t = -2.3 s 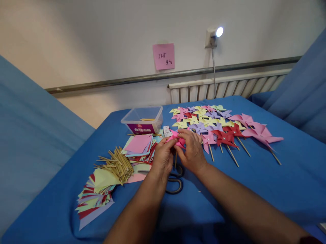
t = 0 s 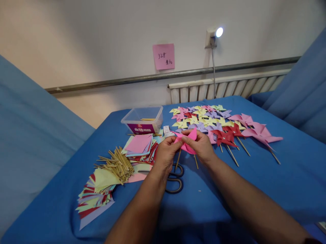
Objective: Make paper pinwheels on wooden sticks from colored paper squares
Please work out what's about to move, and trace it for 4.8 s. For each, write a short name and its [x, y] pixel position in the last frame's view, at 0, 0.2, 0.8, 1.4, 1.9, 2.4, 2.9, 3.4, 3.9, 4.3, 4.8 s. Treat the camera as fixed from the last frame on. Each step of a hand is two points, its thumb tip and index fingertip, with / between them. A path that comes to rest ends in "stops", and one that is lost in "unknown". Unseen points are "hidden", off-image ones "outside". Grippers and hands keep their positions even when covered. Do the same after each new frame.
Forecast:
hot pink pinwheel on wooden stick: [185, 140] [186, 140] [186, 141] [170, 134] [172, 131] [192, 136] [242, 134] [240, 136] [242, 140] stops
left hand: [185, 140]/[181, 142] [187, 142]/[182, 143] [188, 142]/[180, 145] [170, 135]/[166, 135] [175, 134]/[170, 134] [196, 137]/[189, 138] [193, 138]/[187, 134] [198, 143]/[193, 140] [203, 154]/[202, 151] [176, 165]/[177, 165] [146, 150]/[143, 150]
right hand: [182, 138]/[183, 133] [183, 137]/[183, 135] [185, 134]/[186, 135] [176, 145]/[176, 147] [174, 150]/[179, 150] [193, 156]/[198, 159] [246, 151]/[247, 156] [247, 149]/[250, 155] [212, 141]/[214, 148] [175, 144]/[178, 150] [174, 146]/[177, 152]

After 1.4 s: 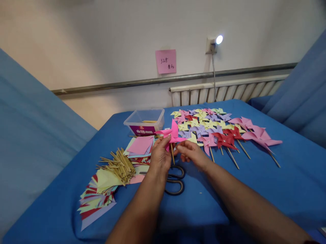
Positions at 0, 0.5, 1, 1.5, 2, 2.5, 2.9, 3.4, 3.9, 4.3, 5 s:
hot pink pinwheel on wooden stick: [172, 136] [174, 133] [193, 138] [242, 137] [240, 138] [243, 142] stops
light pink paper square: [141, 145] [141, 145] [141, 145] [141, 145] [141, 145] [141, 145] [141, 145] [144, 145] [151, 127] [180, 133] [181, 135]
left hand: [173, 137]/[168, 137] [177, 135]/[172, 136] [198, 139]/[191, 139] [195, 140]/[188, 136] [199, 144]/[194, 142] [204, 156]/[203, 153] [178, 167]/[179, 166] [148, 151]/[145, 152] [150, 129]/[149, 131] [172, 130]/[170, 132] [177, 134]/[175, 134]
right hand: [178, 146]/[178, 149] [176, 151]/[181, 152] [195, 158]/[199, 160] [246, 153]/[248, 159] [248, 151]/[250, 158] [213, 142]/[215, 150] [177, 146]/[180, 152] [176, 147]/[178, 153] [185, 136]/[180, 140] [186, 132]/[185, 135] [185, 134]/[184, 135]

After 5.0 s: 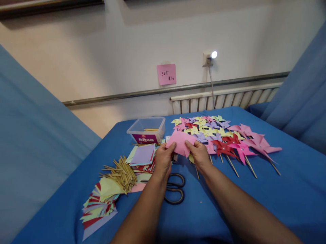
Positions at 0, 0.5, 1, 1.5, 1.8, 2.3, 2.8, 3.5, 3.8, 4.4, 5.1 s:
light pink paper square: [181, 143] [180, 142] [173, 141] [173, 141] [175, 141] [179, 141] [179, 142] [179, 141] [179, 143] [183, 150] [183, 147]
left hand: [178, 143]/[175, 142] [177, 143]/[176, 140] [172, 141]/[170, 138] [173, 142]/[171, 137] [176, 143]/[173, 139] [181, 145]/[180, 142] [183, 147]/[181, 143] [183, 147]/[181, 143] [181, 147]/[179, 143] [183, 152]/[182, 147] [185, 149]/[184, 149]
right hand: [185, 142]/[185, 143] [184, 143]/[184, 146] [188, 142]/[186, 145] [182, 153]/[177, 147] [180, 151]/[179, 151] [183, 148]/[184, 151] [183, 148]/[184, 152] [183, 148]/[184, 152] [185, 146]/[189, 138] [182, 149]/[185, 142] [185, 145]/[189, 140]

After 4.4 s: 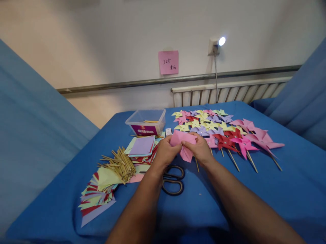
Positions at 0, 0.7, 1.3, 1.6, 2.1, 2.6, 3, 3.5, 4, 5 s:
light pink paper square: [183, 142] [184, 139] [174, 136] [176, 135] [176, 136] [177, 137] stops
left hand: [183, 145]/[182, 140] [186, 141]/[184, 142] [175, 137]/[174, 136] [178, 138]/[176, 138] [176, 138]/[175, 139] [182, 140]/[181, 141] [183, 141]/[181, 144] stops
right hand: [182, 142]/[185, 135] [186, 138]/[189, 133] [181, 147]/[179, 144] [182, 146]/[178, 143] [180, 150]/[177, 149] [183, 141]/[186, 146] stops

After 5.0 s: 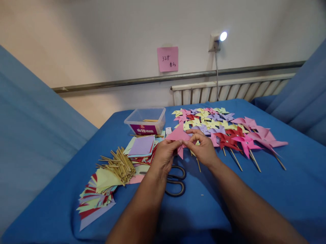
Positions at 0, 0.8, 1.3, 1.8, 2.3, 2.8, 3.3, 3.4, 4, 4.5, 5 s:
light pink paper square: [180, 137] [184, 146] [184, 146] [187, 139] [184, 138] [173, 136] [179, 137] [180, 138] stops
left hand: [184, 141]/[182, 145] [183, 151]/[186, 144] [182, 150]/[182, 141] unknown
right hand: [184, 141]/[190, 146] [186, 144]/[187, 136] [182, 147]/[184, 141] [187, 138]/[191, 133] [187, 139]/[189, 133] [183, 149]/[179, 142] [183, 144]/[185, 147] [185, 142]/[187, 147] stops

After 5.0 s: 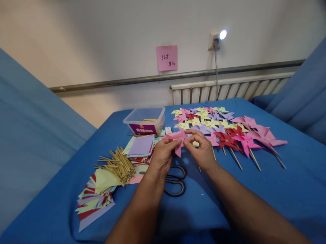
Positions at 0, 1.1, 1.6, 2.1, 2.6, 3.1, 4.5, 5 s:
light pink paper square: [180, 140] [184, 150] [187, 137] [185, 140] [184, 141] [174, 137] [181, 139] [181, 139]
left hand: [183, 141]/[180, 143] [183, 151]/[182, 152] [183, 138]/[181, 137] [186, 141]/[183, 143] [184, 140]/[182, 143] [175, 136]/[172, 135] [184, 141]/[180, 143] [184, 142]/[180, 143]

